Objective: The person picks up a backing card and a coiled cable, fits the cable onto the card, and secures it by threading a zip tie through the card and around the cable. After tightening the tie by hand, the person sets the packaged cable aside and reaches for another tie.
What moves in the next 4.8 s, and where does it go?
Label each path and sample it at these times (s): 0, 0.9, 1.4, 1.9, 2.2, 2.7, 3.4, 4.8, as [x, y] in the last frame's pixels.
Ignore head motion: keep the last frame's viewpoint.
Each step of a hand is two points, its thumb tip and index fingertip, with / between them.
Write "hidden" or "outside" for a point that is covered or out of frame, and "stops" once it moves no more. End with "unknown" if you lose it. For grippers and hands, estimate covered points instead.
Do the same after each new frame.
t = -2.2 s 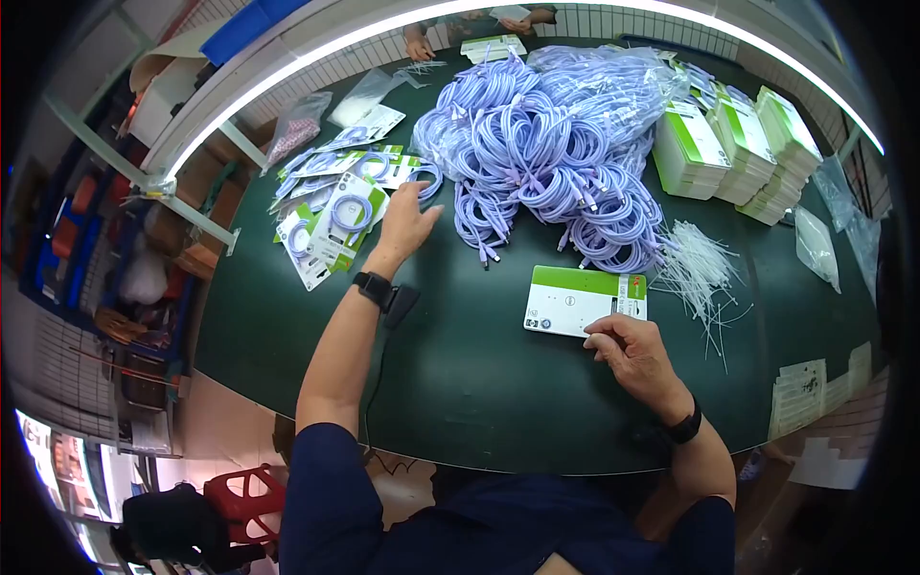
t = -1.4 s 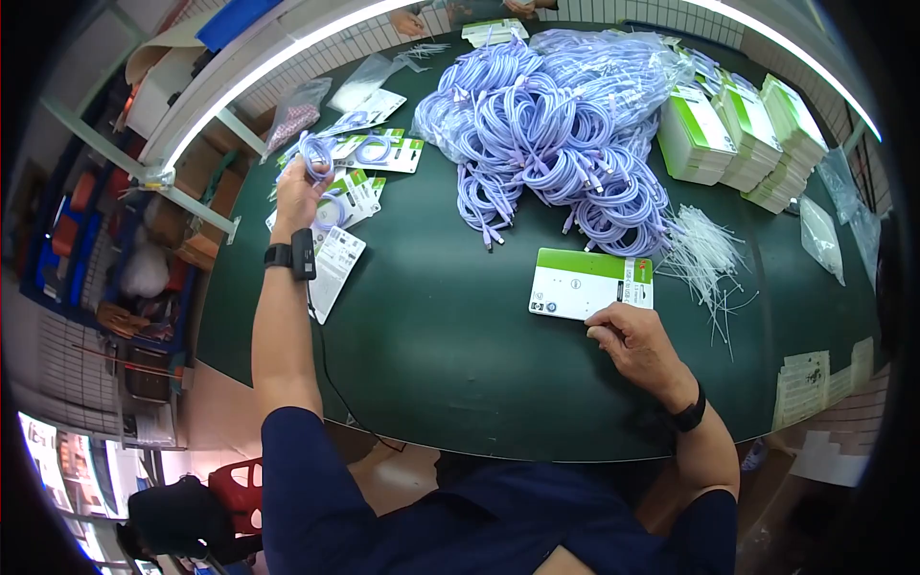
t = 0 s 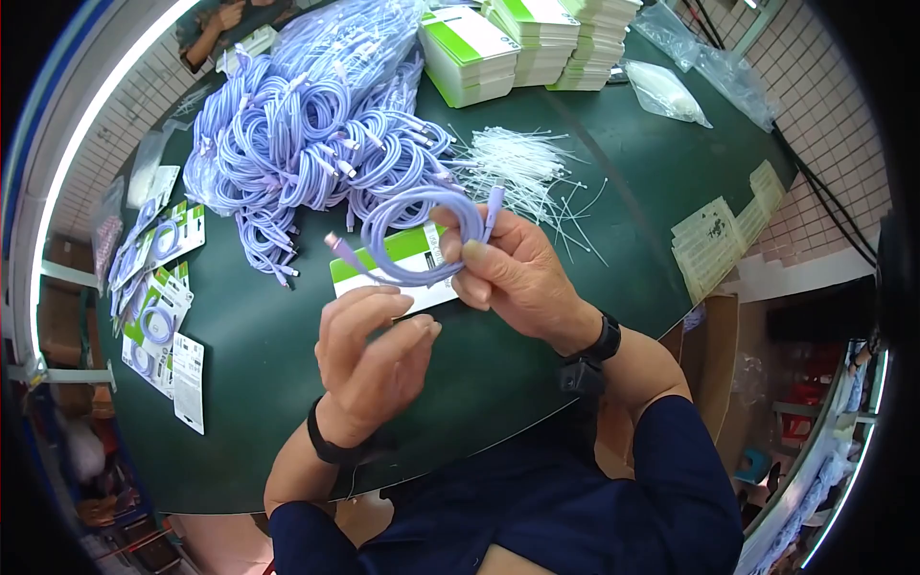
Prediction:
coiled purple cable: [421, 236] [390, 252] [446, 215] [410, 261] [413, 261] [411, 280] [424, 301] [416, 283]
left hand: [429, 316]/[422, 298] [401, 295]/[402, 248] [435, 303]/[422, 263] [343, 261]/[372, 226] [350, 239]/[390, 224] [367, 250]/[400, 244] [421, 296]/[416, 264] [380, 273]/[308, 213]
right hand: [462, 249]/[432, 224] [429, 273]/[405, 252] [484, 205]/[468, 171] [440, 244]/[422, 215] [445, 242]/[421, 220] [434, 244]/[423, 260] [434, 284]/[452, 308] [430, 271]/[443, 298]

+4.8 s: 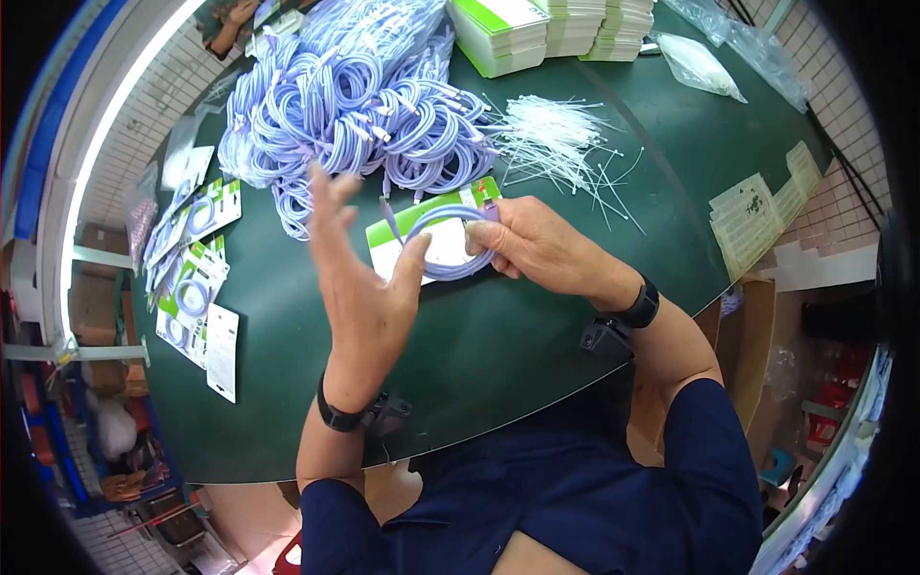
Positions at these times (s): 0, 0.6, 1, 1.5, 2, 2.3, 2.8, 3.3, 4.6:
coiled purple cable: [450, 241] [454, 220] [437, 238] [428, 270] [431, 291] [438, 310] [441, 284] [476, 169] [421, 261]
green and white backing card: [436, 234] [436, 234] [436, 234] [436, 234] [436, 234] [436, 234] [436, 234] [458, 238] [423, 253]
left hand: [413, 228]/[340, 167] [501, 270]/[510, 219] [476, 286]/[479, 260] [464, 318]/[461, 307] [441, 348]/[460, 334] [437, 356]/[457, 345] [439, 341]/[458, 322] [452, 278]/[437, 211] [439, 370]/[431, 350]
right hand: [464, 228]/[478, 258] [481, 214]/[461, 194] [466, 239]/[446, 215] [478, 295]/[443, 243] [474, 319]/[456, 304] [474, 354]/[453, 322] [480, 331]/[466, 308] [493, 213]/[488, 194] [443, 300]/[439, 286]

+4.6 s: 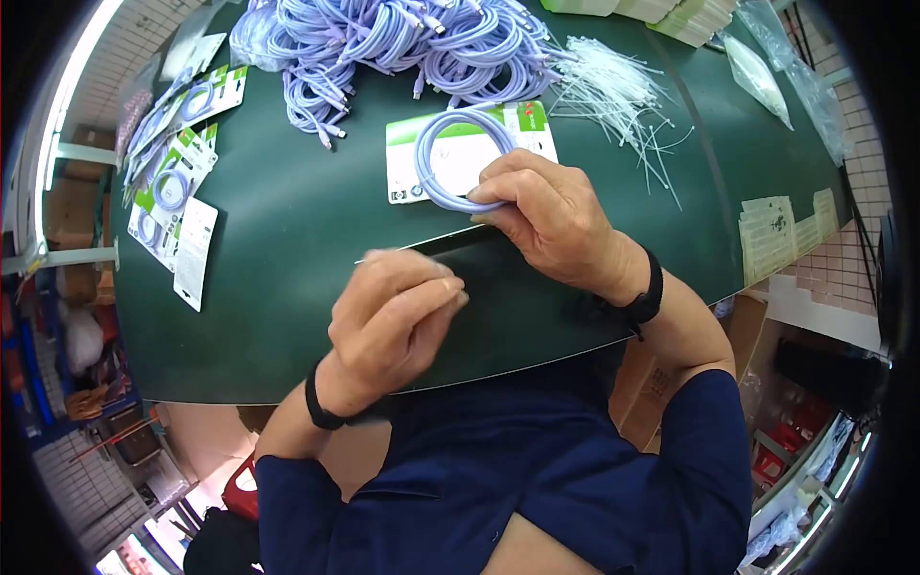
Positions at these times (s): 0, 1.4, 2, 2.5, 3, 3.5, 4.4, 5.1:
coiled purple cable: [464, 161] [457, 182] [466, 176] [462, 174] [440, 157] [416, 141] [427, 160] [459, 206]
green and white backing card: [469, 152] [455, 192] [455, 195] [452, 186] [454, 166] [437, 152] [455, 163] [471, 195]
left hand: [460, 298]/[458, 271] [465, 206]/[469, 190] [455, 173]/[458, 167] [445, 171]/[452, 171] [423, 153]/[428, 144] [402, 140]/[403, 132] [420, 152]/[407, 125] [439, 189]/[436, 146]
right hand: [478, 214]/[483, 193] [484, 244]/[478, 217] [483, 235]/[471, 207] [476, 226]/[464, 205] [496, 180]/[496, 156] [636, 145]/[649, 149] [657, 119]/[655, 119] [611, 123]/[612, 126]

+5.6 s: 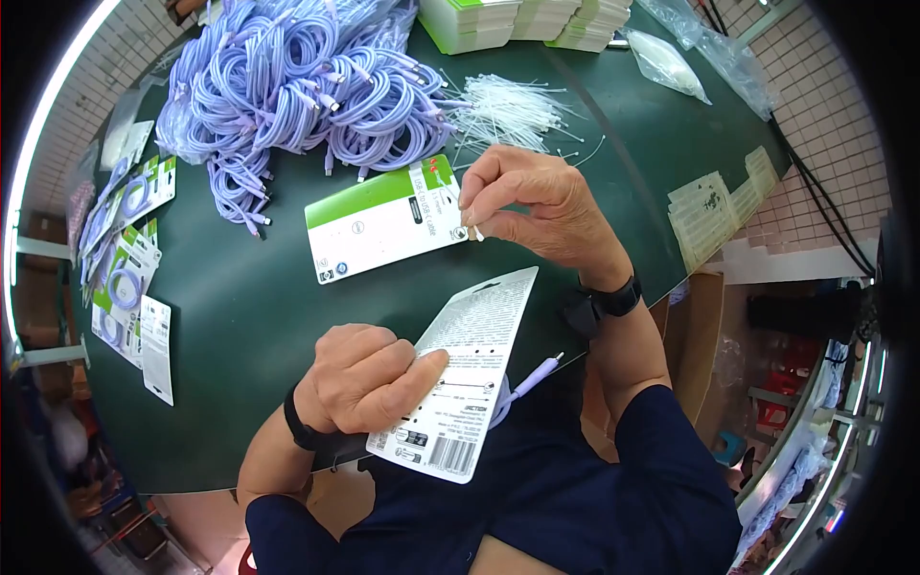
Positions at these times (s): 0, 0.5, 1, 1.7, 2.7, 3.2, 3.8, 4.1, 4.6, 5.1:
coiled purple cable: [506, 400] [540, 385] [545, 391] [547, 390] [351, 206] [388, 174] [392, 186] [391, 178] [399, 168] [406, 167]
green and white backing card: [457, 374] [462, 380] [465, 396] [466, 398] [355, 202] [397, 172] [389, 176] [393, 170] [402, 171] [407, 166]
white zip tie: [476, 230] [474, 258] [473, 321] [465, 315] [366, 295] [411, 259] [413, 293] [410, 291] [410, 289] [412, 272]
left hand: [428, 375]/[436, 352] [433, 382]/[452, 368] [438, 391]/[460, 381] [434, 387]/[459, 378] [346, 221]/[331, 184] [374, 186]/[349, 152] [383, 192]/[358, 147] [382, 181]/[357, 137] [381, 188]/[359, 135] [392, 186]/[365, 129]
right hand: [474, 231]/[475, 221] [463, 267]/[462, 256] [441, 336]/[441, 322] [442, 335]/[440, 318] [465, 235]/[471, 237] [427, 249]/[404, 242] [412, 271]/[393, 272] [410, 266]/[395, 261] [418, 246]/[400, 228] [419, 238]/[409, 226]

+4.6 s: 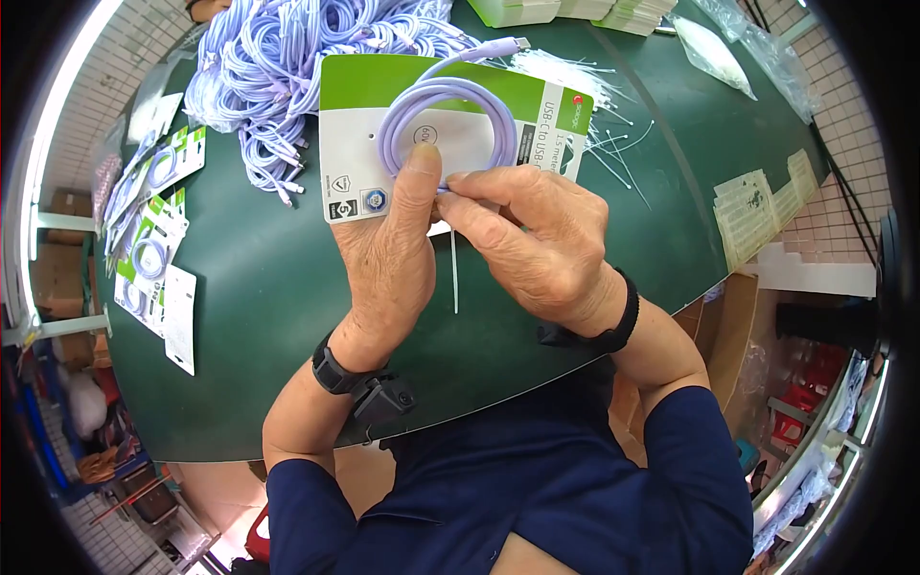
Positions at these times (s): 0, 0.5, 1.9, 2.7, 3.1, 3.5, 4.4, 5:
coiled purple cable: [448, 132] [455, 133] [382, 114] [413, 114] [410, 122] [410, 122] [418, 123] [421, 125]
green and white backing card: [451, 135] [456, 132] [389, 108] [411, 108] [400, 110] [400, 109] [407, 110] [410, 113]
white zip tie: [454, 264] [456, 246] [442, 232] [414, 189] [423, 196] stops
left hand: [428, 152]/[404, 95] [439, 152]/[410, 91] [356, 119]/[328, 66] [391, 134]/[381, 103] [385, 135]/[376, 108] [385, 135]/[375, 112] [397, 133]/[389, 109] [399, 139]/[392, 120]
right hand: [464, 219]/[447, 197] [466, 210]/[457, 196] [399, 214]/[401, 206] [448, 187]/[411, 173] [455, 208]/[421, 204] [457, 199]/[435, 200] [455, 194]/[435, 200] [451, 186]/[435, 183]

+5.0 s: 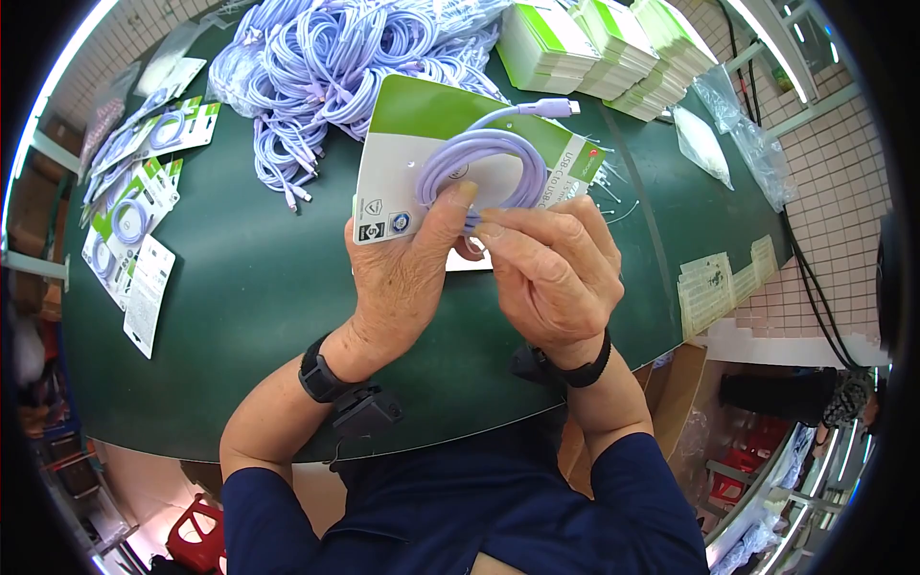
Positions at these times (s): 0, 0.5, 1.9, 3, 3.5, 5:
coiled purple cable: [482, 175] [482, 175] [513, 259] [515, 250] [528, 235] [429, 276]
green and white backing card: [474, 162] [480, 167] [523, 240] [525, 230] [525, 226] [474, 269]
white zip tie: [476, 240] [470, 233] [491, 284] [494, 276] hidden hidden
left hand: [463, 183]/[454, 163] [464, 186]/[460, 170] [500, 234]/[500, 209] [506, 246]/[499, 200] [518, 246]/[507, 201] [414, 277]/[427, 225]
right hand: [491, 234]/[493, 231] [483, 229]/[480, 220] [556, 234]/[525, 188] [535, 235]/[515, 180] [532, 202]/[520, 184] [494, 247]/[489, 221]

